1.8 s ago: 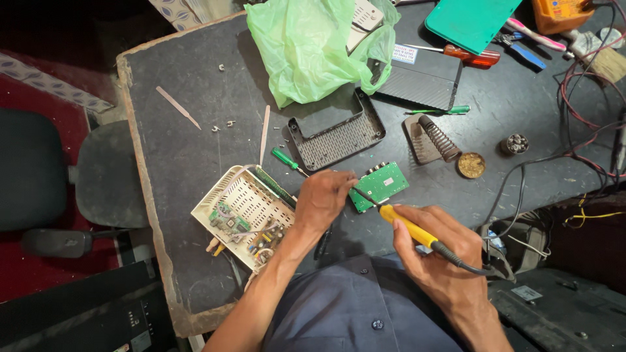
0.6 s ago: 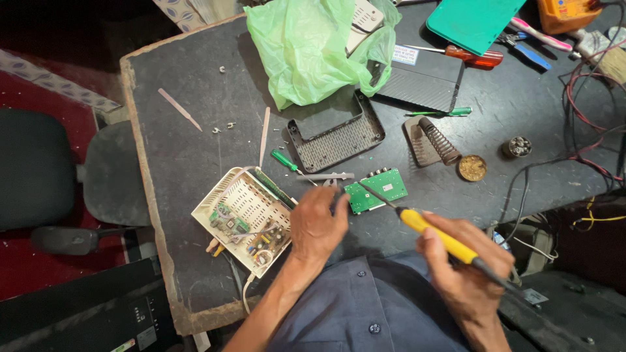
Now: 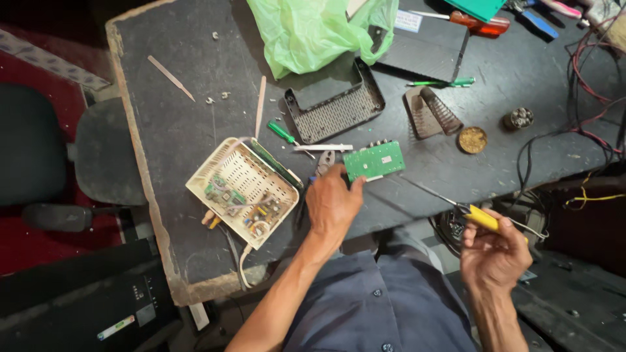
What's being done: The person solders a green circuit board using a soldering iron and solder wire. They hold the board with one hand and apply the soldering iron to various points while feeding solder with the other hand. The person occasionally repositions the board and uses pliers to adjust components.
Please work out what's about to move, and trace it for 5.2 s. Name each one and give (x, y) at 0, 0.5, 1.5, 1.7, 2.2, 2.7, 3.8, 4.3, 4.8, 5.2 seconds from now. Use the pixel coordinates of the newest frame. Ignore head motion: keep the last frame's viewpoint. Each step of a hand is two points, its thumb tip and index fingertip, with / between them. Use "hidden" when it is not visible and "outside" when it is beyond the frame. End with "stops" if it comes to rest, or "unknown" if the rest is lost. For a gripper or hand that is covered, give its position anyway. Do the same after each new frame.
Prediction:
yellow soldering iron: (475, 215) (549, 213) (462, 230) (450, 230) (445, 228) (444, 221) (444, 223) (447, 224) (481, 217) (555, 195)
green circuit board: (374, 161) (402, 166) (401, 191) (396, 191) (392, 191) (394, 191) (395, 189) (397, 194) (398, 190) (390, 182)
left hand: (364, 177)/(347, 170) (370, 170)/(361, 168) (374, 194)/(368, 188) (373, 194)/(368, 189) (373, 193)/(367, 189) (373, 194)/(369, 189) (374, 192)/(368, 188) (374, 191)/(371, 184) (402, 196)/(358, 163) (370, 201)/(364, 153)
right hand: (509, 221)/(484, 212) (570, 218)/(556, 205) (464, 227)/(456, 213) (456, 228)/(446, 215) (449, 226)/(442, 213) (451, 223)/(444, 208) (450, 223)/(444, 210) (452, 222)/(447, 208) (490, 217)/(484, 206) (563, 195)/(551, 187)

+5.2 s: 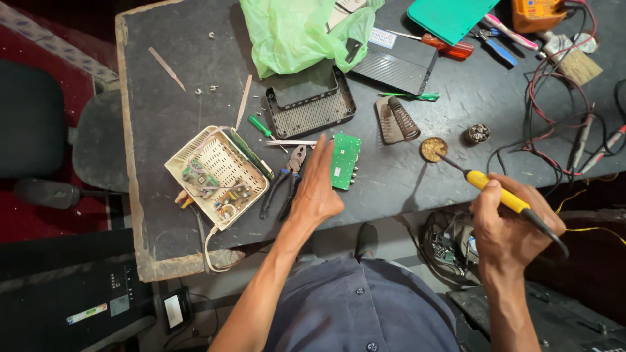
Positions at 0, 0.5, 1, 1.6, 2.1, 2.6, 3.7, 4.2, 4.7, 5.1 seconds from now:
yellow soldering iron: (489, 187) (480, 205) (416, 194) (406, 184) (406, 196) (412, 185) (441, 213) (439, 219) stops
green circuit board: (343, 161) (344, 164) (345, 167) (341, 160) (343, 158) (342, 159) (334, 163) (331, 168) stops
left hand: (332, 189)/(329, 140) (349, 191)/(325, 150) (341, 193)/(330, 151) (340, 173)/(330, 148) (343, 170)/(333, 145) (342, 170)/(335, 145) (334, 166)/(328, 141) (333, 173)/(325, 148) stops
right hand: (495, 186)/(486, 180) (493, 196)/(481, 192) (420, 189)/(416, 182) (401, 183)/(401, 170) (402, 197)/(400, 183) (412, 184)/(409, 174) (450, 208)/(447, 199) (450, 213)/(445, 206) stops

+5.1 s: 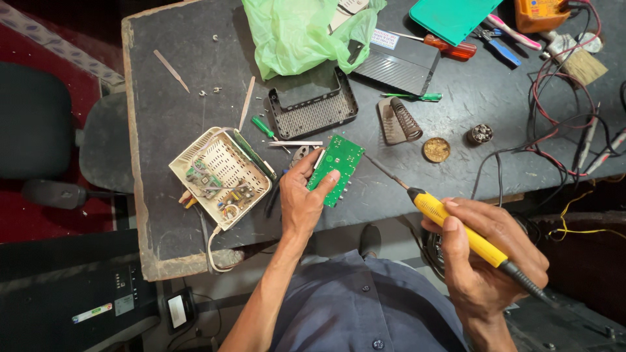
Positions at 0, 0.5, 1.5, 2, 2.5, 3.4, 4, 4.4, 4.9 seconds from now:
yellow soldering iron: (441, 215) (441, 213) (438, 195) (435, 197) (431, 198) (448, 231) stops
right hand: (455, 213)/(452, 204) (455, 209)/(450, 199) (461, 195)/(453, 192) (454, 199)/(442, 193) (449, 196)/(432, 194) (460, 229)/(462, 215) (465, 230)/(464, 218) stops

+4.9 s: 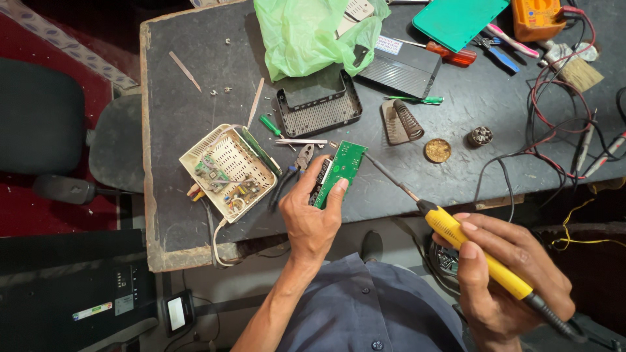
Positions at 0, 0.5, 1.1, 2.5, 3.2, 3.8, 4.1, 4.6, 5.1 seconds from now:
yellow soldering iron: (456, 235) (460, 213) (448, 212) (472, 241) (498, 174) (525, 215) (465, 235) stops
green circuit board: (338, 175) (337, 176) (351, 150) (333, 187) (334, 189) (340, 189) stops
left hand: (343, 180)/(326, 156) (340, 181)/(326, 158) (346, 167)/(339, 136) (334, 190)/(323, 166) (336, 190)/(326, 168) (340, 190)/(329, 168) stops
right hand: (470, 232)/(468, 223) (468, 211)/(466, 200) (453, 207)/(453, 199) (490, 231)/(484, 226) (497, 169)/(496, 167) (535, 208)/(525, 204) (483, 224)/(478, 218) (483, 222)/(477, 216) (486, 218)/(480, 212)

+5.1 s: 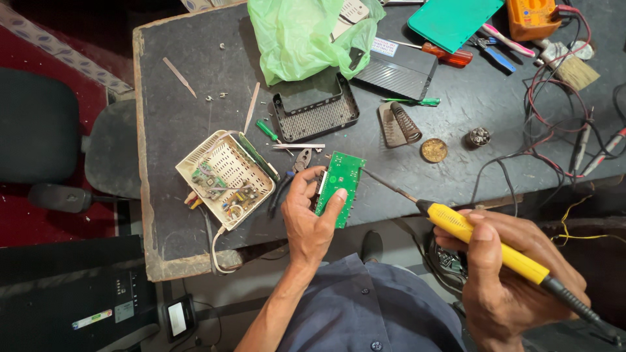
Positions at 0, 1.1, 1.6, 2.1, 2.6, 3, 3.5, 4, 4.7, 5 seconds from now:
yellow soldering iron: (466, 231) (475, 207) (472, 210) (474, 209) (471, 210) (467, 212) (472, 212) (467, 211) stops
right hand: (485, 216)/(478, 210) (502, 190)/(489, 197) (502, 190)/(487, 204) (503, 189)/(485, 204) (500, 190)/(483, 202) (495, 192)/(484, 200) (500, 199)/(486, 204) (494, 191)/(482, 198) (491, 193)/(478, 201) (488, 193)/(477, 201)

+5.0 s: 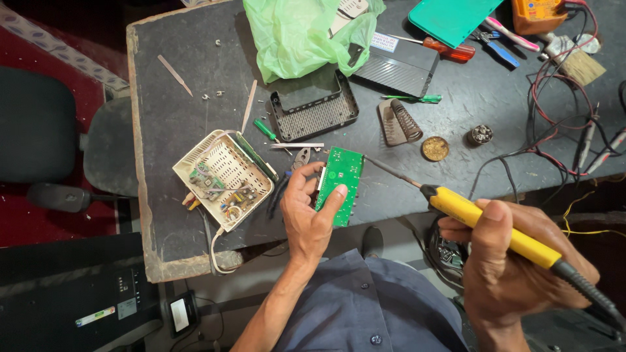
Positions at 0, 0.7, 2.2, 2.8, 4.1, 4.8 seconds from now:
yellow soldering iron: (469, 214) (431, 232) (523, 223) (525, 255) (489, 253) (449, 260)
left hand: (342, 189)/(325, 166) (344, 188)/(328, 167) (358, 218)/(359, 208) (357, 216)/(358, 206) (358, 207)/(358, 202) (352, 206)/(352, 200)
right hand: (497, 194)/(484, 201) (426, 238)/(443, 226) (556, 232)/(531, 225) (576, 278)/(557, 259) (511, 263)/(512, 254) (439, 273)/(446, 265)

